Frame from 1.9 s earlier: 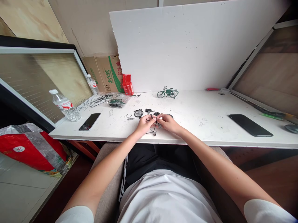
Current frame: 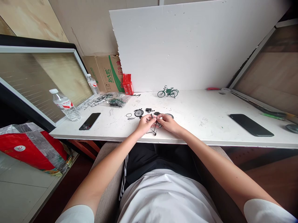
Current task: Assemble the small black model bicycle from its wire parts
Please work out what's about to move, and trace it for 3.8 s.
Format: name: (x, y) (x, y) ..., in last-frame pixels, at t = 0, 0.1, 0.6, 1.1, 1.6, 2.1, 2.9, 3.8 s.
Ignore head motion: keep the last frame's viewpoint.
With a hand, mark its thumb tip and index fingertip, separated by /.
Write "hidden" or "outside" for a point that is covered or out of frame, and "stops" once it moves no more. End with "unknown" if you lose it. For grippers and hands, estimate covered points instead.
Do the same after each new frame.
black model bicycle frame: (154, 126) (154, 126) (154, 125) (154, 125) (154, 124) (155, 124) (152, 120) (147, 118)
left hand: (158, 117)/(156, 118) (157, 118)/(156, 118) (157, 117)/(156, 118) (157, 117)/(156, 117) (156, 116)/(157, 113) (159, 119)/(157, 114) (152, 111)/(152, 113) (145, 109)/(146, 112)
right hand: (157, 118)/(157, 121) (157, 118)/(157, 121) (156, 118)/(157, 121) (156, 117)/(157, 120) (157, 116)/(157, 120) (157, 116)/(157, 121) (162, 108)/(159, 114) (154, 126)/(153, 128)

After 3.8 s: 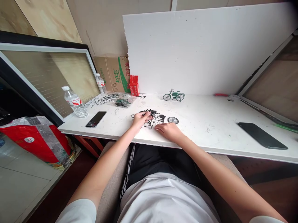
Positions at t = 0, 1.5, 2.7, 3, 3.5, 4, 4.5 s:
black model bicycle frame: (152, 120) (153, 123) (156, 126) stops
left hand: (151, 111)/(151, 114) (154, 115)/(154, 117) (155, 120)/(158, 117) stops
right hand: (158, 128)/(157, 130) (159, 116)/(161, 120) (161, 116)/(162, 119) stops

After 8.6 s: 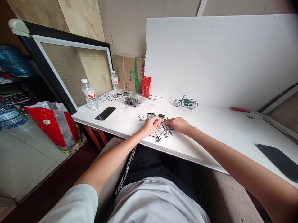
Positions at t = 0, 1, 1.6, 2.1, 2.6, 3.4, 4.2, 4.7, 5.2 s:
right hand: (169, 124)/(169, 127) (168, 121)/(169, 122) (170, 122)/(168, 123) (163, 130)/(164, 133) (166, 126)/(164, 127) (167, 118)/(167, 121) stops

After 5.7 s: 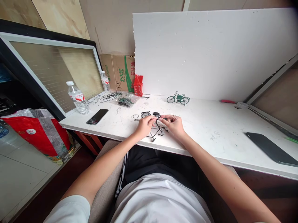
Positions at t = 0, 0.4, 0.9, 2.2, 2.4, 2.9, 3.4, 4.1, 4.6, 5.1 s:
left hand: (155, 120)/(157, 119) (155, 119)/(157, 119) (155, 119)/(157, 119) (153, 116)/(154, 117) (150, 115)/(151, 114) (151, 114)/(151, 115) (150, 114)/(151, 114) (152, 116)/(150, 114) (153, 117)/(152, 114) (154, 117)/(153, 115)
right hand: (160, 119)/(162, 121) (160, 118)/(162, 119) (161, 118)/(162, 118) (157, 121)/(157, 118) (154, 128)/(156, 118) (155, 124)/(156, 122) (158, 122)/(157, 123) stops

